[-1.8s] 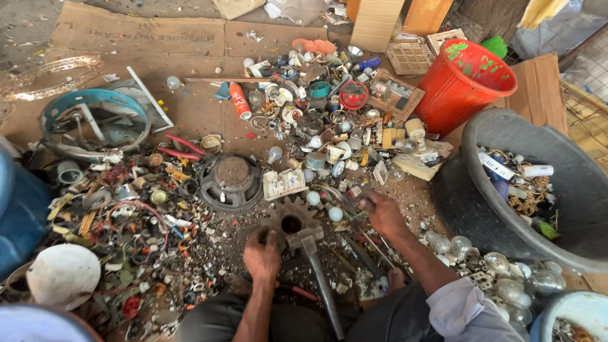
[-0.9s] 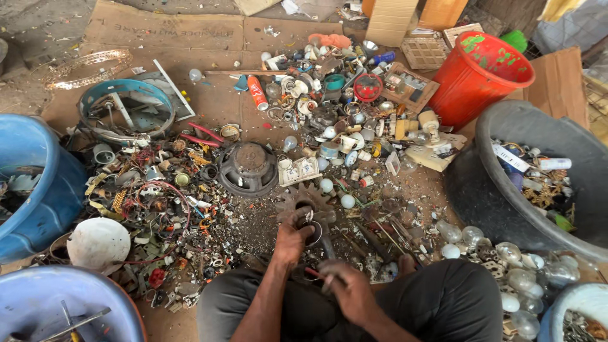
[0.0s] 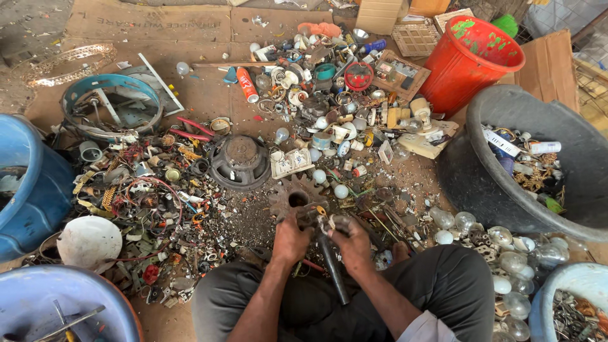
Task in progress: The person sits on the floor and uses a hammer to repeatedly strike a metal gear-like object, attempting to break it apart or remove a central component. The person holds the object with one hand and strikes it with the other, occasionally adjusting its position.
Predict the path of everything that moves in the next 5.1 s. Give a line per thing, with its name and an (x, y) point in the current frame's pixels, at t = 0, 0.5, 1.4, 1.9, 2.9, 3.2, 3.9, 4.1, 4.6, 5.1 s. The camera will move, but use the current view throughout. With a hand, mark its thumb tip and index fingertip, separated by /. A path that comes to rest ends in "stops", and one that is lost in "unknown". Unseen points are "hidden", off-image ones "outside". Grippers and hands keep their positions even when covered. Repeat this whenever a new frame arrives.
metal hammer: (330, 260) (330, 260) (330, 260) (330, 260) (330, 260) (330, 260) (330, 260) (326, 253) (307, 220) (310, 219)
small dark metal part with wires: (312, 219) (315, 223) (271, 211) (253, 206) (273, 209) (297, 230) (259, 241) (249, 228) (265, 239) (269, 238)
left hand: (310, 228)/(304, 208) (319, 229)/(316, 218) (282, 210)/(276, 202) (260, 207)/(250, 198) (277, 197)/(279, 201) (301, 222)/(304, 226) (266, 241)/(269, 240) (258, 223)/(254, 225) (264, 247)/(262, 241) (267, 243)/(264, 239)
right hand: (330, 232)/(332, 220) (325, 228)/(324, 226) (369, 205)/(368, 197) (284, 213)/(286, 213) (315, 221)/(314, 217) (335, 240)/(325, 236) (333, 239)/(332, 234) (320, 242)/(314, 249) (318, 239)/(324, 221) (324, 237)/(329, 214)

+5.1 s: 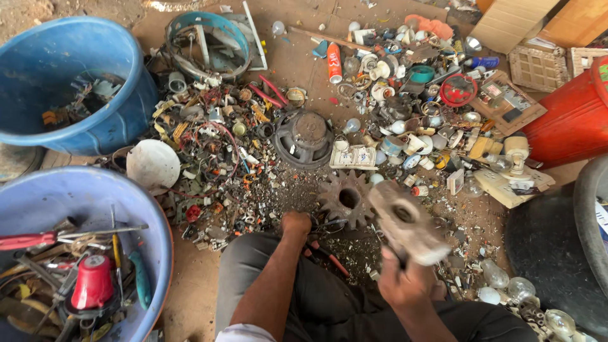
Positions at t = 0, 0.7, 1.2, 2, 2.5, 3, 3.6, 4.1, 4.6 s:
metal hammer: (407, 236) (379, 217) (384, 248) (432, 275) (432, 275) (432, 275) (432, 275) (407, 253) (390, 246)
small dark metal part with wires: (310, 221) (311, 222) (315, 216) (339, 249) (339, 248) (342, 244) (332, 229) (327, 224) (324, 222)
left hand: (306, 225)/(304, 220) (309, 222)/(306, 219) (317, 210)/(321, 214) (345, 238)/(346, 235) (342, 234)/(345, 235) (344, 234)/(347, 237) (334, 224)/(332, 219) (328, 222)/(320, 218) (325, 219)/(318, 225)
right hand: (382, 248)/(396, 228) (372, 237)/(379, 225) (378, 239)/(382, 244) (376, 274)/(368, 268) (383, 272)/(376, 264) (368, 276)/(371, 262) (406, 244)/(407, 240) (385, 246)/(412, 236) (370, 252)/(374, 259)

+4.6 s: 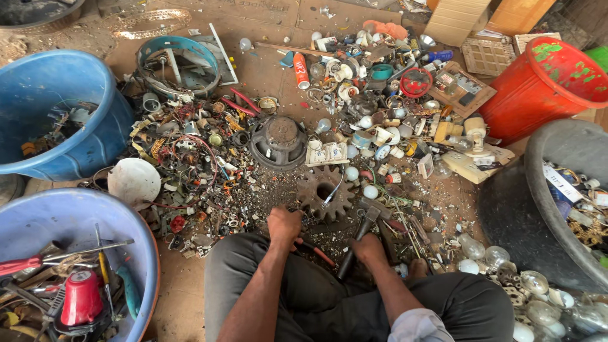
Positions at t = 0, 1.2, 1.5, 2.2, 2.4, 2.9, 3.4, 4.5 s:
metal hammer: (363, 230) (408, 203) (334, 206) (338, 207) (354, 224) (347, 242) (347, 242) (348, 207)
small dark metal part with wires: (298, 216) (287, 210) (287, 211) (284, 209) (284, 210) (296, 218) (299, 220) (299, 211)
left hand: (298, 211)/(294, 219) (281, 211)/(278, 211) (281, 212)/(278, 209) (281, 211)/(279, 209) (279, 209)/(276, 207) (304, 222)/(305, 215) (309, 225)/(310, 221) (294, 216)/(294, 217)
right hand: (350, 242)/(355, 248) (385, 234)/(375, 224) (337, 227)/(351, 229) (342, 228)/(354, 232) (355, 235)/(354, 251) (357, 222)/(358, 209) (372, 226)/(380, 217) (342, 224)/(357, 201)

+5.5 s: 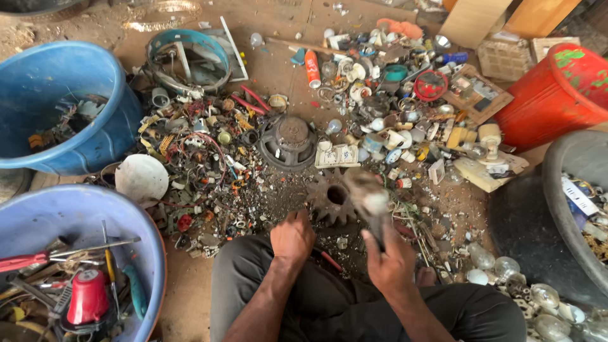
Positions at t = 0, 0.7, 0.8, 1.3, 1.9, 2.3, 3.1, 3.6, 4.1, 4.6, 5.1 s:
metal hammer: (374, 215) (360, 214) (343, 217) (347, 219) (359, 239) (366, 243) stops
pliers with pink and black handles: (325, 255) (325, 255) (325, 255) (325, 255) (325, 255) (315, 250) (354, 236) (348, 227) (349, 228) (359, 231) outside
small dark metal part with wires: (306, 215) (305, 211) (305, 211) (304, 211) (306, 225) (296, 220) (293, 217) (295, 217) (291, 212) (294, 210) (304, 215)
left hand: (303, 222)/(303, 219) (303, 220)/(302, 218) (303, 221)/(302, 218) (300, 219)/(300, 219) (314, 220)/(314, 213) (302, 216)/(301, 204) (299, 210)/(295, 204) (301, 212)/(298, 204) (298, 210)/(296, 204) (302, 210)/(299, 206) (314, 212)/(312, 206)
right hand: (369, 234)/(387, 211) (354, 233)/(369, 211) (349, 242)/(355, 216) (348, 238)/(354, 211) (359, 239)/(370, 229) (324, 250)/(326, 247) (346, 254)/(346, 248) (342, 250)/(348, 253) (348, 248)/(344, 242) (367, 253)/(354, 241) outside/(532, 339)

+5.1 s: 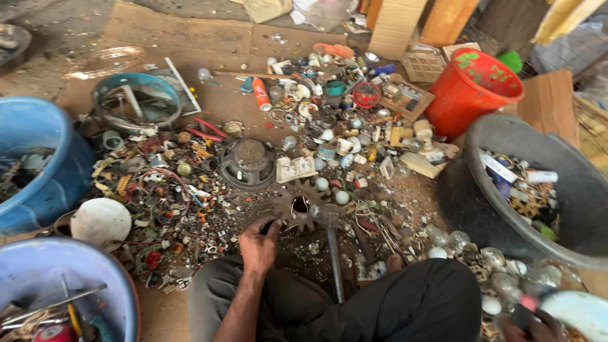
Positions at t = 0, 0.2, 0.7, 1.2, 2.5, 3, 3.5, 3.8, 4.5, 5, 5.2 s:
pliers with pink and black handles: (528, 304) (530, 308) (534, 316) (537, 323) (336, 248) (335, 243) (333, 244) (333, 246) (331, 245) (335, 245) (338, 245)
small dark metal part with wires: (269, 226) (279, 228) (281, 223) (280, 220) (283, 224) (289, 224) (289, 224) (289, 224) (290, 225) (289, 225) (278, 227)
left hand: (277, 222)/(276, 217) (285, 224)/(283, 215) (288, 228)/(288, 217) (285, 224)/(284, 215) (287, 226)/(285, 217) (295, 227)/(293, 220) (295, 229)/(293, 221) (293, 229)/(291, 221) (295, 230)/(293, 221) (293, 231)/(292, 225) (282, 225)/(282, 220)
right hand: (472, 307)/(479, 295) (454, 306)/(460, 295) (437, 306)/(440, 294) outside (346, 282)/(336, 265) (337, 281)/(332, 265) (338, 277)/(333, 265) (338, 276)/(334, 263) (338, 274)/(336, 251) (340, 270)/(339, 253) (340, 271)/(335, 263)

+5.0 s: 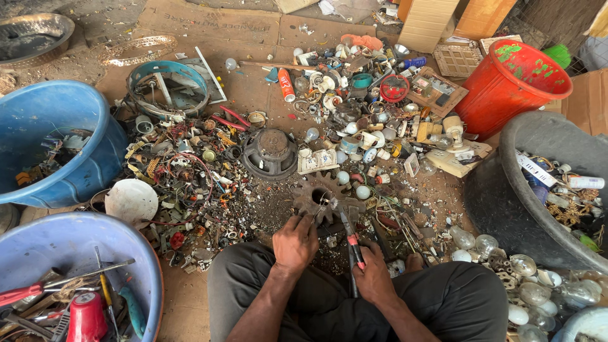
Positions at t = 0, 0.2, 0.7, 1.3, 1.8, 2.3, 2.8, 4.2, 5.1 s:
metal hammer: (350, 241) (350, 241) (350, 241) (350, 241) (350, 236) (350, 223) (330, 209) (346, 194) (342, 249)
pliers with pink and black handles: (351, 239) (355, 240) (352, 241) (350, 238) (319, 252) stops
small dark metal part with wires: (307, 217) (296, 218) (291, 218) (291, 220) (291, 216) (292, 215) (288, 214) (289, 212) (283, 211)
left hand: (311, 223)/(309, 216) (299, 216)/(299, 212) (295, 217)/(294, 209) (293, 220)/(292, 215) (286, 221)/(284, 217) (290, 224)/(290, 222) (292, 221)/(291, 221) (288, 222)/(287, 219) (286, 210)/(282, 206)
right hand: (355, 265)/(356, 248) (355, 266)/(351, 257) (357, 271)/(351, 255) (355, 271)/(349, 251) (339, 243)/(345, 238) (344, 238)/(350, 227) (330, 230)/(338, 209) (338, 213)/(351, 191) (334, 258)/(343, 266)

